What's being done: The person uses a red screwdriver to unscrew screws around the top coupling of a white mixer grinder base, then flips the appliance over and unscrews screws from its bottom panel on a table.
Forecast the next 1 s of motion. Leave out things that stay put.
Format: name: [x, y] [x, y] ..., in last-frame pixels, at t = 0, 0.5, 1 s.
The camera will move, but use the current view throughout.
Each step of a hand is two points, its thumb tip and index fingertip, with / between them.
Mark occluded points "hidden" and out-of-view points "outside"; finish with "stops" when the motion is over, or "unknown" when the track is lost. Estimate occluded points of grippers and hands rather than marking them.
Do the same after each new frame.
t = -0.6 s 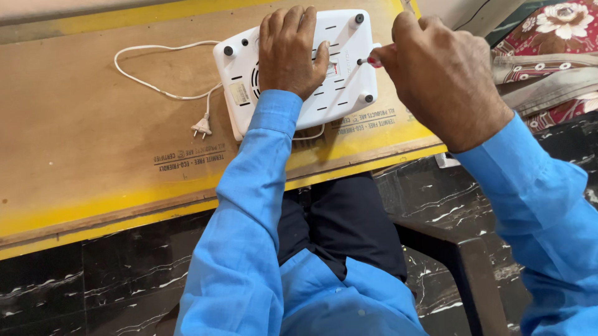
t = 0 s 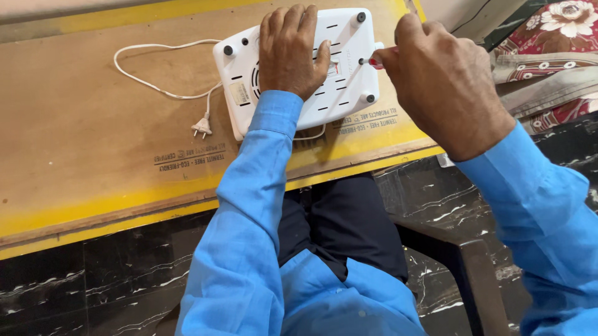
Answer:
red screwdriver: [378, 62] [386, 55] [389, 55]
right hand: [383, 65]/[412, 44] [377, 65]/[398, 37] [378, 67]/[400, 37]

